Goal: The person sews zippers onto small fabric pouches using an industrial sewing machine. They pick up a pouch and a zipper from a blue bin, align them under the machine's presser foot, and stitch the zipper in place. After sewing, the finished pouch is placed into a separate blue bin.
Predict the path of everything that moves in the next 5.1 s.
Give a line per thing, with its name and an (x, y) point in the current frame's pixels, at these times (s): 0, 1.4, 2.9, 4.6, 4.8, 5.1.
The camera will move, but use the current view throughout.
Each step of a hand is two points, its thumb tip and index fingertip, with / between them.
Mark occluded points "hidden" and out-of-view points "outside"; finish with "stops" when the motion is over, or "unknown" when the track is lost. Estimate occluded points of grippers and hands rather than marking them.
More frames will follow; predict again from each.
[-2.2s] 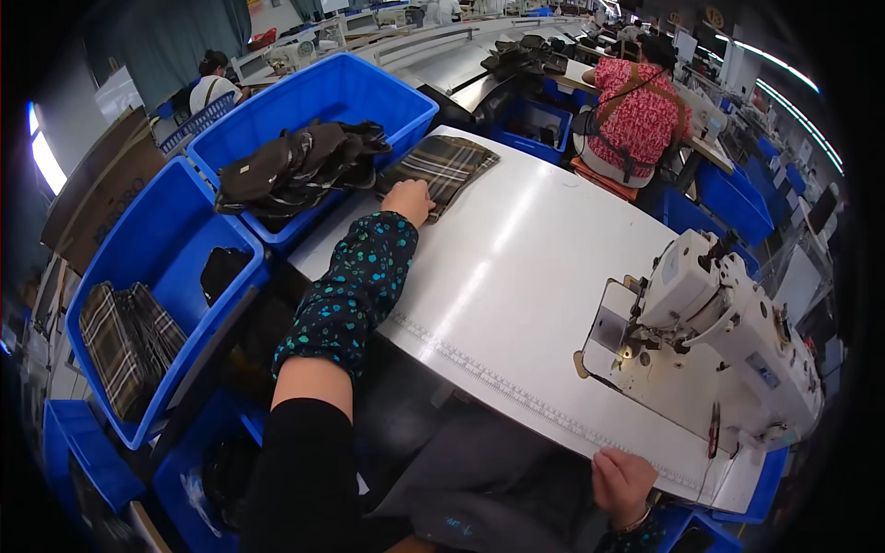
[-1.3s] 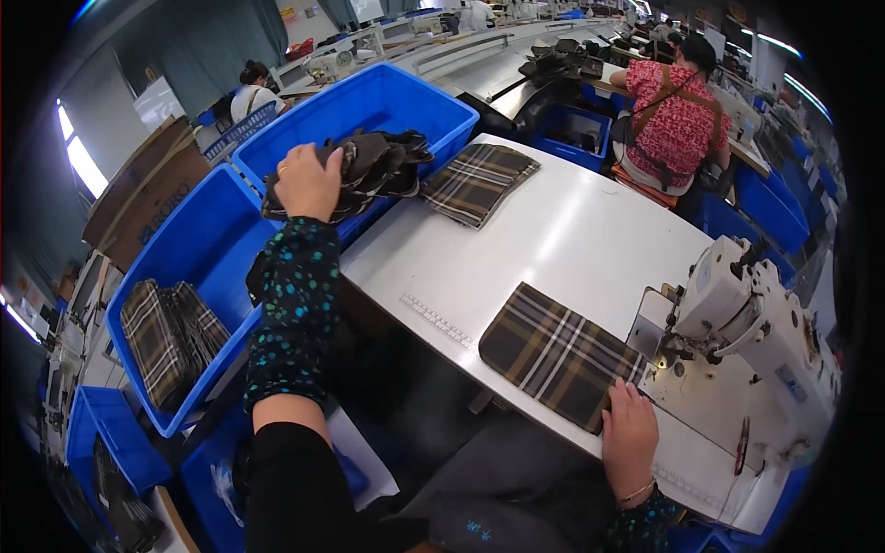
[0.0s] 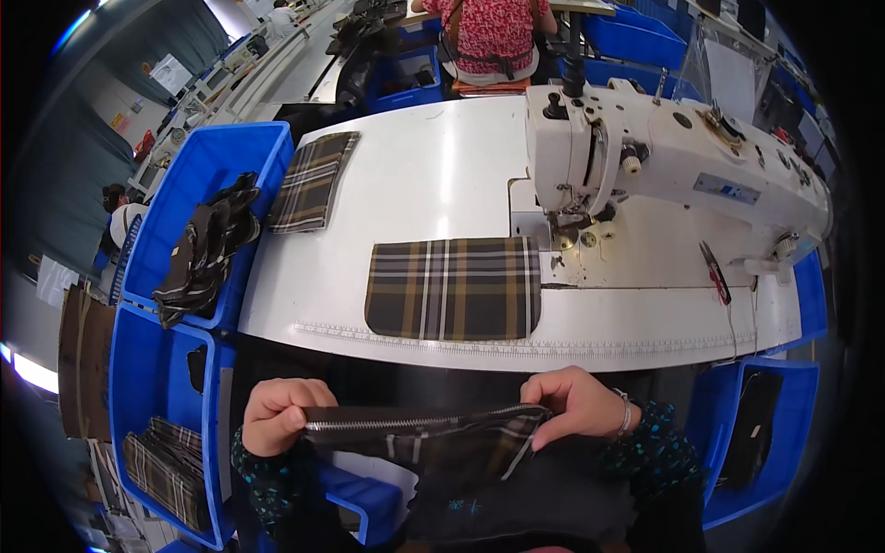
dark zippered pouch piece: (426, 435) (446, 408) (444, 298) (441, 286) stops
left hand: (298, 412)/(311, 426) (323, 426)/(325, 402) (507, 249)/(500, 239) unknown
right hand: (527, 445)/(524, 427) (587, 412)/(601, 386) (538, 309)/(540, 297) (546, 307)/(531, 288) (544, 308)/(531, 289) (539, 320)/(532, 297)

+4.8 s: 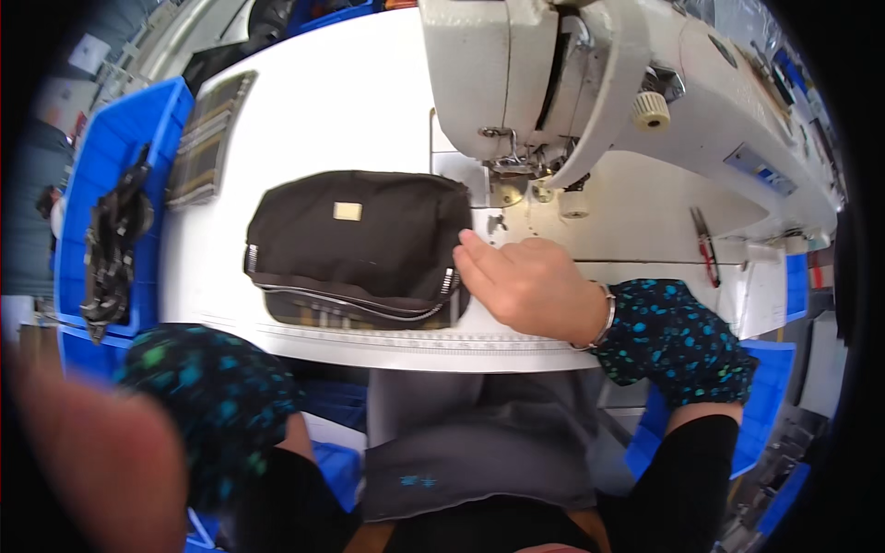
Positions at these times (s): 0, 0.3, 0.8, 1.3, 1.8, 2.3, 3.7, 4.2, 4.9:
plaid fabric panel: (357, 312) (357, 312) (379, 332) (385, 332) (399, 323) (411, 303) (310, 271) (318, 236) (314, 245)
dark zippered pouch piece: (359, 242) (367, 247) (375, 257) (375, 259) (366, 246) (379, 233) (374, 213) (358, 179) (366, 181)
right hand: (480, 276)/(462, 254) (474, 291)/(465, 262) (466, 303)/(460, 269) (470, 298)/(467, 270) (478, 289)/(476, 262) (486, 273)/(486, 245) (486, 313)/(481, 284) (487, 263)/(483, 231) (482, 286)/(473, 260)

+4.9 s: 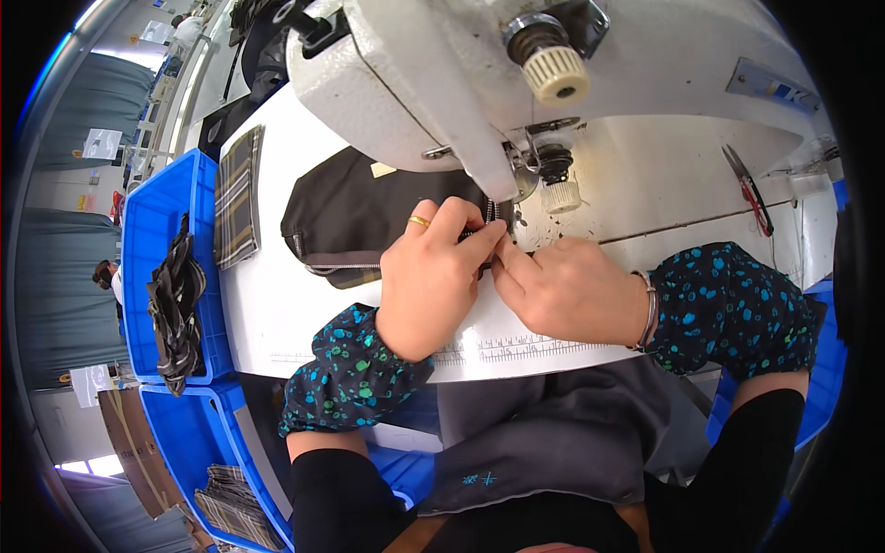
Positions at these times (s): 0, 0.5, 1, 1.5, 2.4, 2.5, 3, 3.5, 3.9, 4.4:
plaid fabric panel: (355, 276) (355, 277) hidden hidden (449, 340) (478, 326) (497, 309) (510, 318) (514, 317) (479, 265)
dark zippered pouch piece: (387, 207) (386, 208) (376, 217) (375, 218) (412, 245) (421, 256) (427, 294) (424, 276) (425, 274) (428, 296)
left hand: (472, 253)/(494, 226) (473, 256)/(500, 221) (475, 235)/(496, 197) (467, 226)/(485, 199) (487, 251)/(487, 219) (495, 248)/(494, 212) (471, 238)/(466, 219) (499, 254)/(499, 195) (502, 256)/(502, 200) (430, 215)/(422, 174)
right hand: (525, 284)/(510, 260) (521, 285)/(511, 263) (518, 255)/(510, 234) (515, 253)/(513, 241) (524, 260)/(520, 247) (521, 250)/(523, 238) (522, 246)/(528, 237) (529, 266)/(533, 245) (533, 261)/(526, 235) (516, 254)/(516, 240)

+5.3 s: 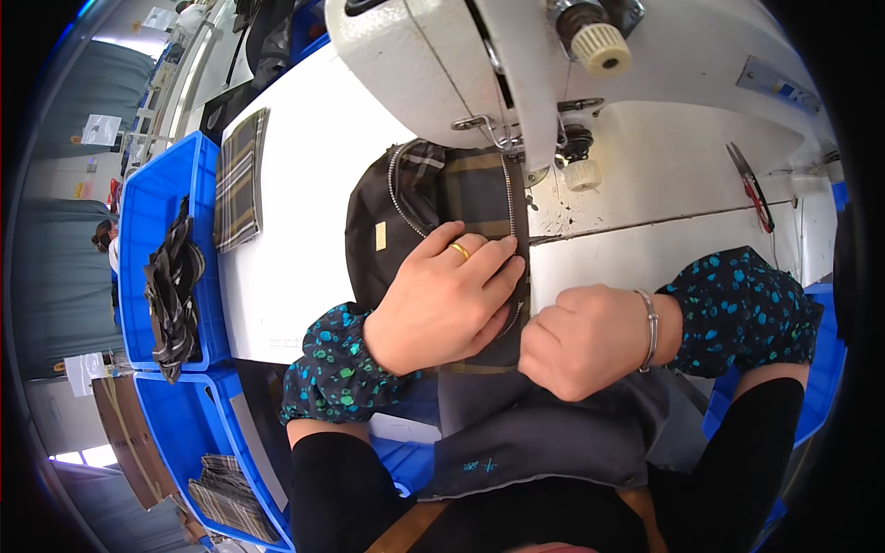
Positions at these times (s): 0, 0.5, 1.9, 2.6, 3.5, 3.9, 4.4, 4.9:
plaid fabric panel: (477, 214) (480, 218) (465, 175) (465, 174) (459, 210) (437, 200) (457, 183) hidden
dark zippered pouch piece: (408, 242) (410, 245) (403, 221) (402, 219) (400, 199) (406, 222) (410, 216) (405, 178)
left hand: (495, 304)/(516, 265) (507, 292)/(517, 260) (505, 236)/(519, 205) (508, 235)/(521, 206) (457, 251)/(445, 241) (481, 261)/(499, 230) (496, 260)/(523, 227) (498, 210)/(514, 188)
right hand: (555, 354)/(555, 341) (542, 344)/(538, 313) (542, 292)/(540, 263) (541, 294)/(535, 262) (537, 263)/(529, 226) (535, 255)/(527, 224) (543, 305)/(546, 275) (537, 262)/(529, 227)

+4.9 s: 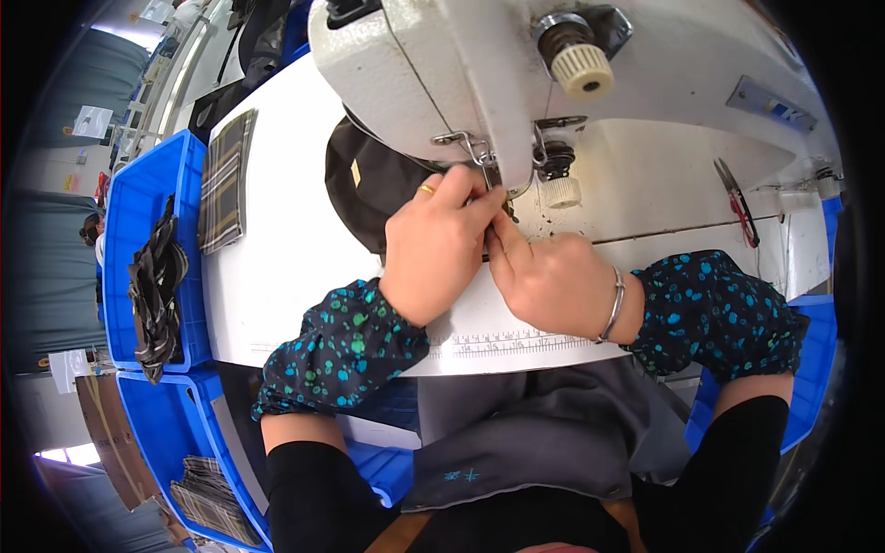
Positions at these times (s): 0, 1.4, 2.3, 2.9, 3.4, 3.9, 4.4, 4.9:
plaid fabric panel: hidden (423, 165) (466, 180) (397, 146) (387, 150) (377, 154) (367, 158) (363, 171)
dark zippered pouch piece: (387, 187) (376, 177) (379, 160) (391, 184) (395, 183) (393, 181) (375, 199) (370, 217)
left hand: (479, 221)/(496, 199) (441, 230)/(423, 236) (434, 223)/(432, 211) (460, 246)/(480, 206) (468, 241)/(492, 208) (466, 230)/(486, 201) (478, 218)/(483, 192) (479, 234)/(483, 186)
right hand: (517, 273)/(510, 238) (518, 267)/(501, 231) (515, 261)/(504, 233) (513, 269)/(502, 241) (513, 272)/(506, 242) (507, 265)/(502, 239) (513, 247)/(514, 238) (513, 242)/(519, 235)

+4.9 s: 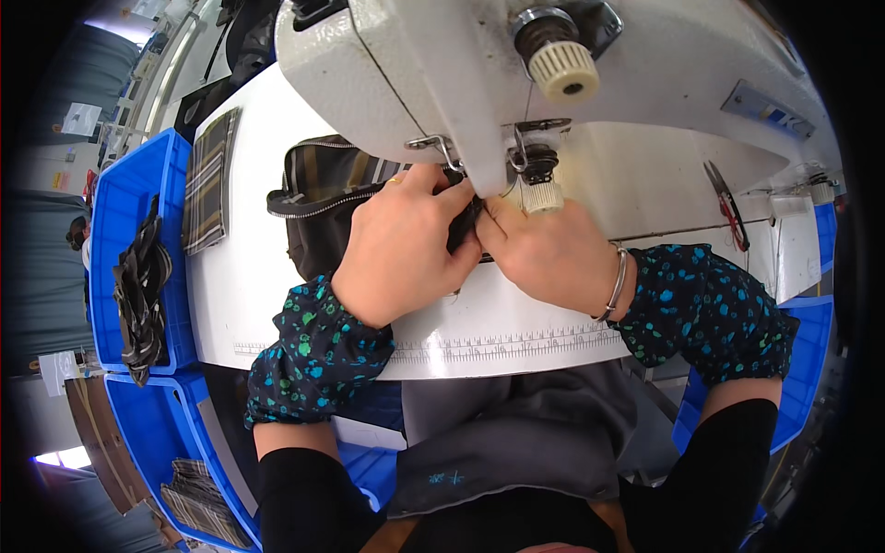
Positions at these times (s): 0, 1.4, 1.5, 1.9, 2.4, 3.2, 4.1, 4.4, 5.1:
plaid fabric panel: (346, 171) (325, 171) (325, 170) hidden hidden hidden hidden hidden hidden
left hand: (463, 236)/(468, 187) (454, 239)/(473, 197) (431, 247)/(465, 201) (442, 238)/(460, 206) (440, 236)/(463, 198) (456, 247)/(477, 205) (455, 221)/(466, 206) (466, 245)/(486, 215) (449, 217)/(471, 196)
right hand: (498, 244)/(504, 238) (506, 264)/(492, 240) (501, 264)/(500, 243) (504, 270)/(503, 250) (504, 274)/(502, 253) (505, 275)/(508, 261) (507, 255)/(502, 232) (503, 287)/(506, 270) (499, 258)/(496, 232)

